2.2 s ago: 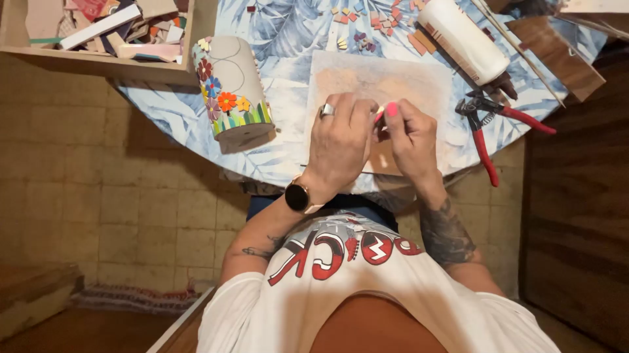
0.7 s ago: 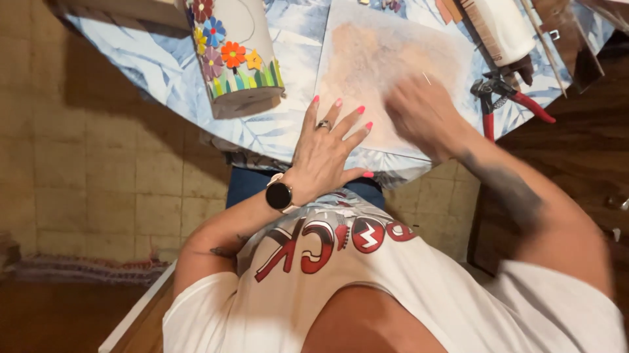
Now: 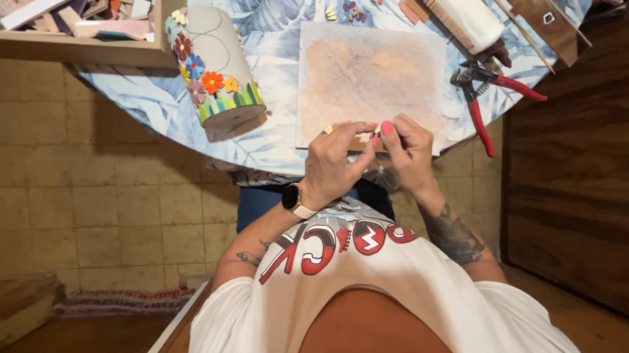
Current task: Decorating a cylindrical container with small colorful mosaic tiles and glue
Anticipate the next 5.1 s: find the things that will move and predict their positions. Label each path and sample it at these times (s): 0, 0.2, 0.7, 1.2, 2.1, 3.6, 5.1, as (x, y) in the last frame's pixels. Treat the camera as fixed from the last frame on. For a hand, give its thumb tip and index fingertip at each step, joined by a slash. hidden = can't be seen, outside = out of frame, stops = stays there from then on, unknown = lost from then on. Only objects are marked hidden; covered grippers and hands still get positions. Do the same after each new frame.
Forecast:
small cream petal tile: (377, 129) (377, 132) (374, 138) hidden hidden (375, 144) hidden
left hand: (371, 140)/(373, 127) (372, 143)/(372, 134) (369, 142)/(374, 134) (367, 159)/(365, 135) (368, 173)/(363, 132) (368, 149)/(371, 140) (352, 174)/(347, 138)
right hand: (386, 123)/(385, 146) (382, 129)/(380, 147) (378, 134)/(376, 153) (399, 138)/(409, 142) (316, 49)/(332, 54) (381, 137)/(384, 164) (331, 92)/(343, 100)

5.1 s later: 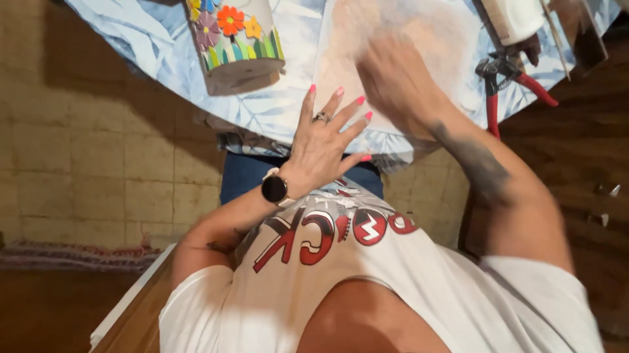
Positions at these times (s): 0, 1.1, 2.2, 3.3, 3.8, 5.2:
left hand: (367, 157)/(370, 117) (392, 126)/(401, 103) (370, 159)/(375, 121) (382, 158)/(377, 115) (395, 129)/(403, 117) (395, 138)/(399, 97)
right hand: (362, 61)/(372, 73) (404, 120)/(405, 126) (362, 14)/(366, 26) (456, 115)/(458, 104) (411, 117)/(411, 132) (455, 98)/(460, 94)

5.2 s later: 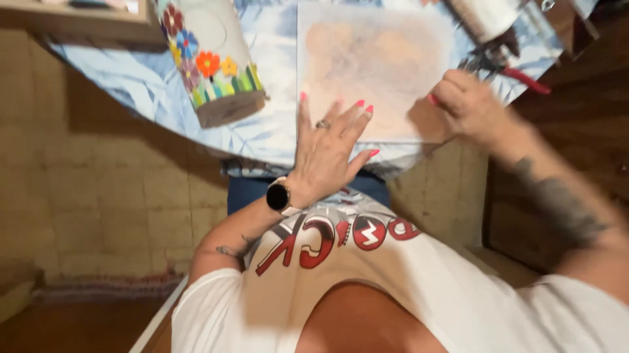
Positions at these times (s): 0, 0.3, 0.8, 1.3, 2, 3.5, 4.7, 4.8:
white glue bottle with dark nozzle: (484, 13) (484, 13) (484, 13) (484, 13) (484, 13) (528, 40) (533, 18) outside
small cream petal tile: hidden (377, 113) (373, 109) (365, 121) (368, 151) (352, 133) (358, 138) (355, 139)
left hand: (374, 151)/(371, 112) (377, 131)/(383, 103) (373, 122)/(380, 96) (355, 137)/(364, 96) (364, 153)/(363, 149) (348, 134)/(339, 138) (362, 144)/(349, 142) (361, 147)/(350, 152)
right hand: (432, 103)/(437, 98) (382, 110)/(372, 126) (381, 106)/(368, 118) (374, 116)/(366, 131) (378, 146)/(378, 135) (477, 115)/(561, 28) (484, 99)/(590, 12) (464, 25)/outside

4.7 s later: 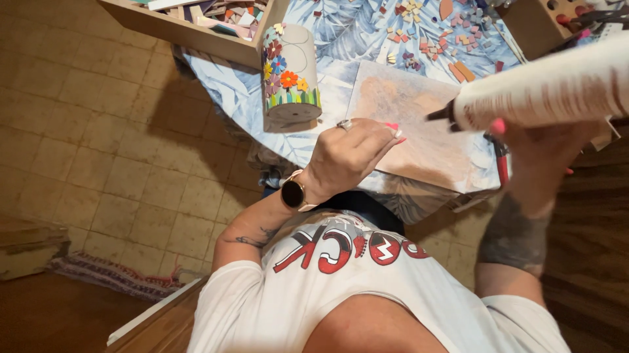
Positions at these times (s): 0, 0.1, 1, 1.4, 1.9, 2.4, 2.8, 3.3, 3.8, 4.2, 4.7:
white glue bottle with dark nozzle: (550, 90) (559, 50) (509, 83) stops
small cream petal tile: (398, 133) (395, 134) (343, 110) (339, 112) (296, 54) (275, 15) stops
left hand: (401, 139)/(391, 136) (399, 141)/(390, 144) (335, 110)/(347, 120) (325, 111)/(350, 120) (265, 104)/(317, 96) (231, 75)/(248, 54) (231, 72)/(255, 60) (229, 73)/(256, 61) (228, 71)/(257, 61) stops
right hand: (500, 121)/(600, 96) (493, 83)/(551, 71) (350, 113)/(344, 110) (341, 108)/(340, 108) (298, 52)/(297, 47) (281, 17)/(279, 11) (278, 12)/(275, 8) (281, 17)/(282, 13) (279, 14)/(282, 12) stops

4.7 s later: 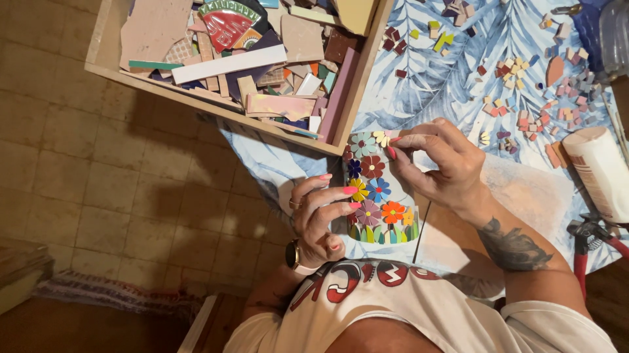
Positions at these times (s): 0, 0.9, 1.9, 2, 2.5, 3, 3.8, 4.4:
small cream petal tile: hidden hidden hidden hidden (515, 173) (487, 149) (527, 336) (402, 349)
left hand: (335, 245)/(358, 206) (483, 338)/(492, 326) (541, 344)/(565, 338) (537, 334)/(558, 326) (523, 313)/(536, 297) (507, 312)/(520, 302) (537, 350)/(546, 345) (416, 340)/(404, 329)
right hand: (393, 144)/(398, 144) (520, 296)/(570, 279) outside outside/(610, 352) (553, 203)/(551, 196) (496, 139)/(510, 139) (509, 313)/(529, 285) (502, 125)/(490, 95)

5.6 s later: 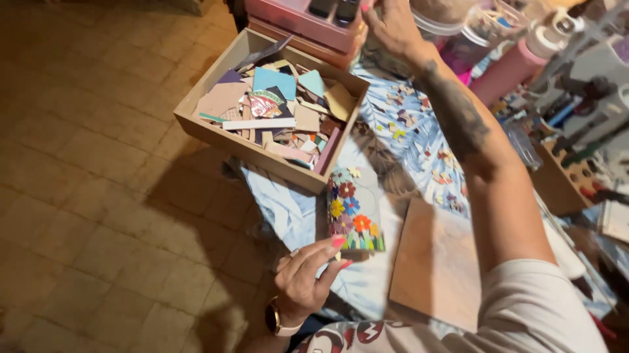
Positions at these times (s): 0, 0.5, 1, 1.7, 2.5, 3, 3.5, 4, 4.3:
small cream petal tile: (338, 256) (492, 338) (512, 345) hidden hidden hidden hidden (489, 317) (480, 321)
left hand: (346, 259)/(338, 248) (498, 347)/(499, 338) outside/(518, 346) outside/(462, 324) outside/(462, 321) outside/(461, 320) outside/(493, 313) (484, 329)/(485, 311) (477, 336)/(479, 314)
right hand: (368, 11)/(375, 10) (491, 323)/(473, 338) (507, 333)/(494, 345) (468, 303)/(476, 304) (429, 251)/(432, 254) (425, 245)/(432, 249) (510, 318)/(507, 324) (487, 313)/(479, 325) (483, 314)/(482, 325)

